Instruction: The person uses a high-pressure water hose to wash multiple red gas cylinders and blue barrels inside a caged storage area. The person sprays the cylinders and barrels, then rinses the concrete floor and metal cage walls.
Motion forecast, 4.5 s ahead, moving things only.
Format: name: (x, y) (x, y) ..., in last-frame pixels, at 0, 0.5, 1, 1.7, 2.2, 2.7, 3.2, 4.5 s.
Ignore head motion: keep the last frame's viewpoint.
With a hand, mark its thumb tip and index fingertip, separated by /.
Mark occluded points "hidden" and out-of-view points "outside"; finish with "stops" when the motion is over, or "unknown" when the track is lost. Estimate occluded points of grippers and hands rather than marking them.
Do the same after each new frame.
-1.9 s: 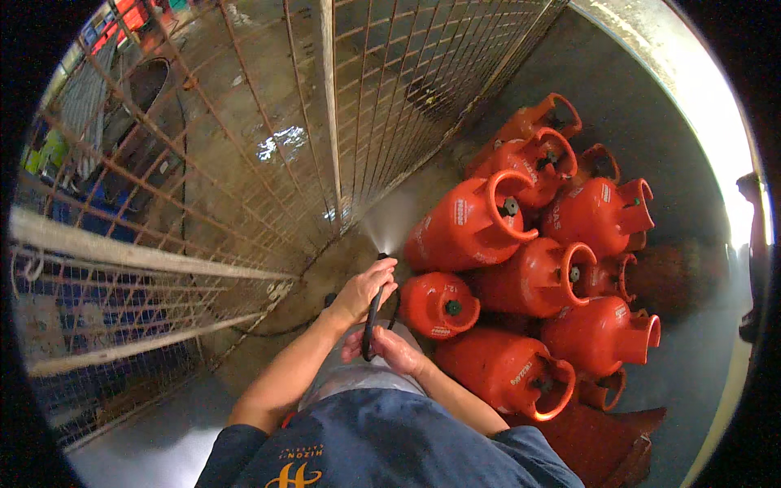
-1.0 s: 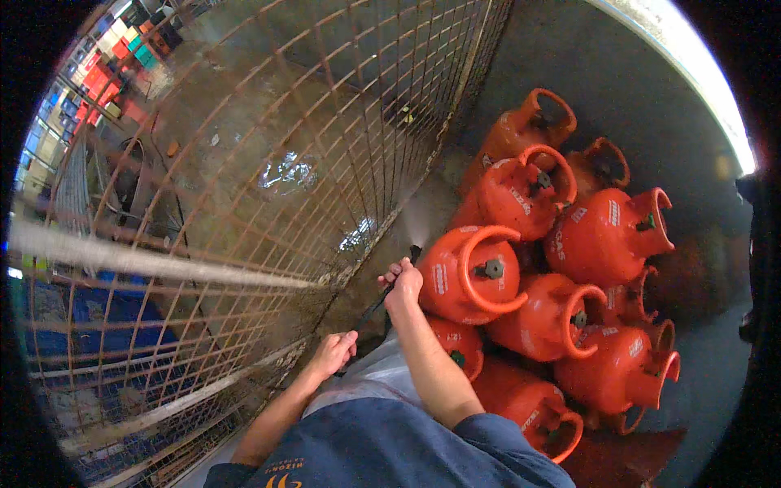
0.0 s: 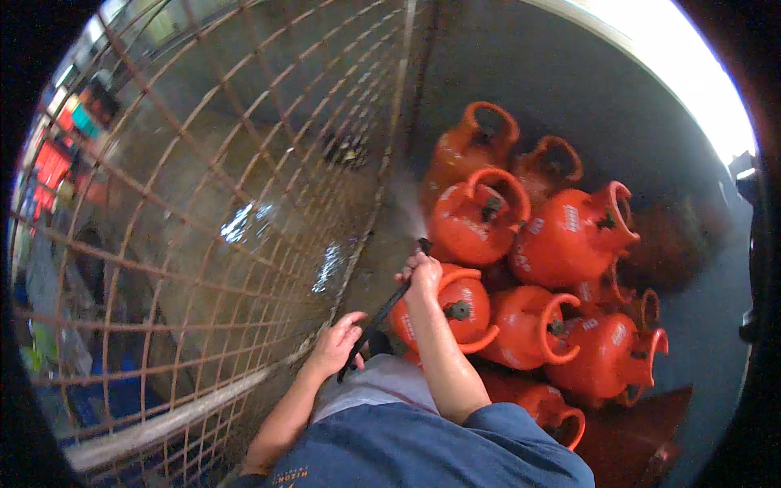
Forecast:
black water hose with spray nozzle: (383, 312) (446, 275) (506, 380) (406, 105) (482, 160) (408, 168) (436, 229) (428, 230)
left hand: (362, 330)/(364, 317) (435, 340)/(444, 297) (499, 429)/(523, 382) (441, 67)/(443, 92) (524, 144)/(517, 169) (428, 141)/(432, 150) (458, 212)/(455, 211) (443, 210)/(439, 210)
right hand: (416, 250)/(416, 254) (460, 232)/(469, 216) (539, 275)/(534, 268) (506, 211)/(526, 197) (517, 215)/(526, 211) (521, 224)/(530, 217) stops

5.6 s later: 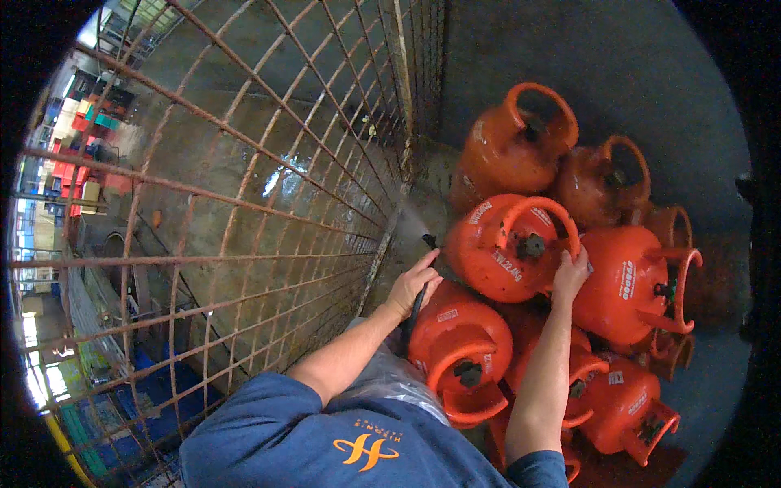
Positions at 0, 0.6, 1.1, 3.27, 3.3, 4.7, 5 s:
black water hose with spray nozzle: (419, 299) (392, 300) (391, 302) outside outside outside outside
left hand: (439, 278)/(435, 277) (418, 274)/(424, 281) (418, 272)/(424, 283) outside outside outside outside
right hand: (567, 251)/(579, 243) (566, 249)/(578, 243) (567, 247)/(578, 242) (334, 383)/(331, 378) (332, 389)/(329, 384) outside outside

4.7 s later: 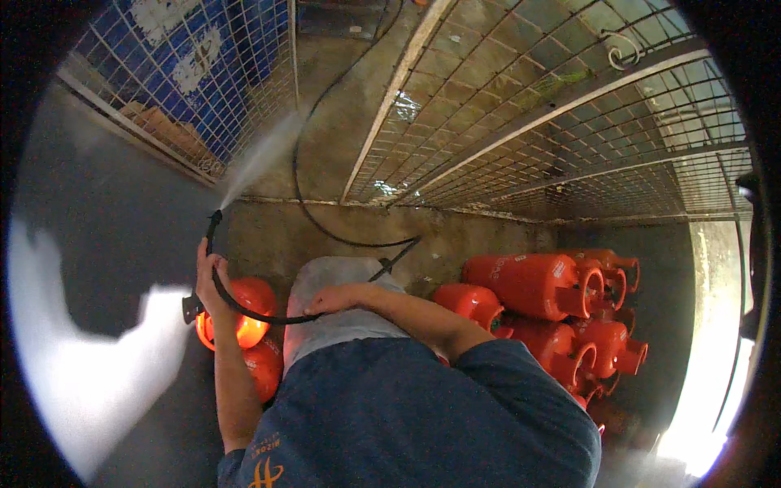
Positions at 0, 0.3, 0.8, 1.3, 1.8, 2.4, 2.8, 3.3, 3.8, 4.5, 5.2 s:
black water hose with spray nozzle: (238, 307) (255, 308) (285, 306) (311, 321) (364, 326) (403, 301) (426, 286) (414, 317) (415, 317) (327, 315) (281, 287)
left hand: (216, 266)/(219, 259) (217, 282)/(222, 270) (260, 257)/(263, 245) (280, 280)/(285, 274) (351, 268)/(349, 259) (409, 260)/(405, 250) (444, 267)/(438, 268) (447, 270)/(439, 272) (441, 261)/(433, 263) (277, 287)/(275, 289) (233, 255)/(237, 253)
right hand: (305, 317)/(315, 319) (320, 306)/(328, 298) (348, 321)/(356, 317) (382, 327)/(390, 317) (417, 357)/(420, 351) (441, 364)/(443, 360) (445, 368)/(447, 364) (425, 371)/(427, 366) (430, 367)/(431, 360) (400, 314)/(401, 303) (338, 274)/(341, 262)

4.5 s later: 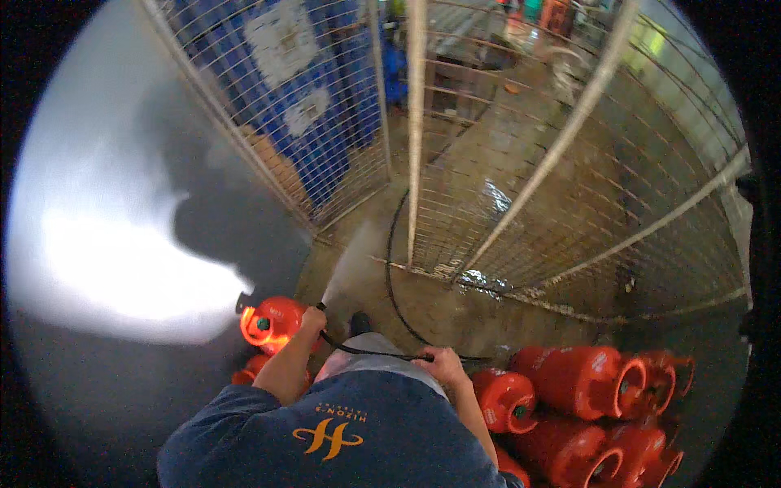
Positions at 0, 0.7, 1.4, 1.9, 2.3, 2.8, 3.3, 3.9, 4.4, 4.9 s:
black water hose with spray nozzle: (354, 351) (319, 309) (323, 245) (320, 219) (331, 180) (342, 130) (406, 110) (455, 127) (470, 107) (434, 81)
left hand: (323, 319)/(321, 321) (292, 274)/(296, 275) (306, 204)/(306, 198) (325, 177)/(328, 175) (339, 137)/(343, 132) (359, 92)/(366, 92) (412, 75)/(416, 78) (459, 110)/(458, 111) (454, 95)/(453, 98) (401, 91)/(403, 92)
right hand: (414, 364)/(421, 356) (365, 307)/(372, 300) (362, 254)/(372, 260) (358, 233)/(364, 238) (367, 206)/(374, 210) (379, 154)/(379, 160) (438, 143)/(428, 151) (456, 154)/(447, 158) (489, 120)/(484, 125) (463, 64)/(464, 68)

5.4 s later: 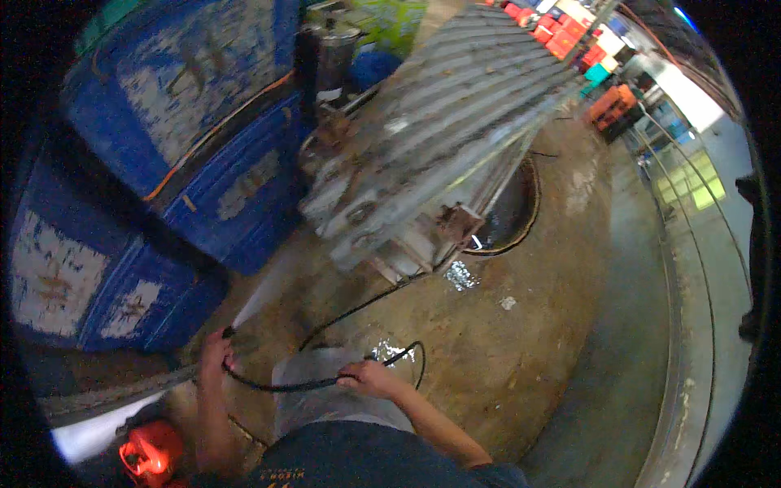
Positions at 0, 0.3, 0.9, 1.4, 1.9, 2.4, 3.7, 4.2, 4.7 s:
black water hose with spray nozzle: (271, 388) (242, 430) (277, 379) (262, 360) (255, 346) (274, 334) (285, 468) outside (296, 455)
left hand: (227, 339)/(224, 324) (193, 346)/(187, 304) (234, 264)/(242, 208) (249, 240)/(271, 183) (237, 226)/(259, 174) (279, 206)/(300, 151) (251, 400)/(255, 365) (285, 438)/(284, 409) (225, 410)/(210, 387)
right hand: (342, 383)/(341, 374) (342, 386)/(339, 375) (380, 364)/(384, 368) (379, 357)/(376, 363) (377, 349)/(374, 356) (390, 348)/(386, 354) (391, 391)/(390, 394) (414, 417)/(413, 421) (403, 429)/(402, 432)

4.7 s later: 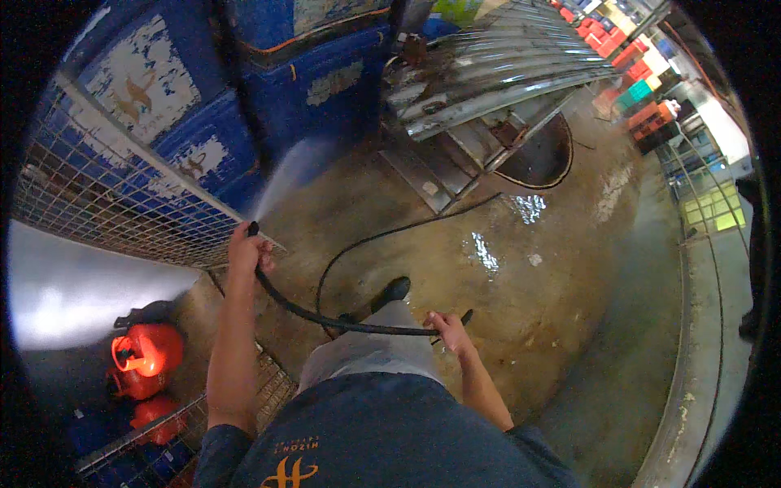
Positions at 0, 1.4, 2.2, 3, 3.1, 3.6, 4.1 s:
black water hose with spray nozzle: (315, 317) (338, 232) (304, 238) (301, 236) (302, 235) (304, 257) (326, 329)
left hand: (261, 240)/(251, 223) (270, 180)/(274, 184) (260, 186)/(260, 182) (296, 168)/(304, 167) (289, 166)/(295, 164) (251, 193)/(250, 197) (302, 249)/(307, 236)
right hand: (432, 314)/(428, 325) (425, 275)/(423, 285) (395, 255)/(399, 265) (384, 266)/(389, 276) (385, 266)/(389, 278) (394, 289)/(397, 298) (422, 351)/(424, 348)

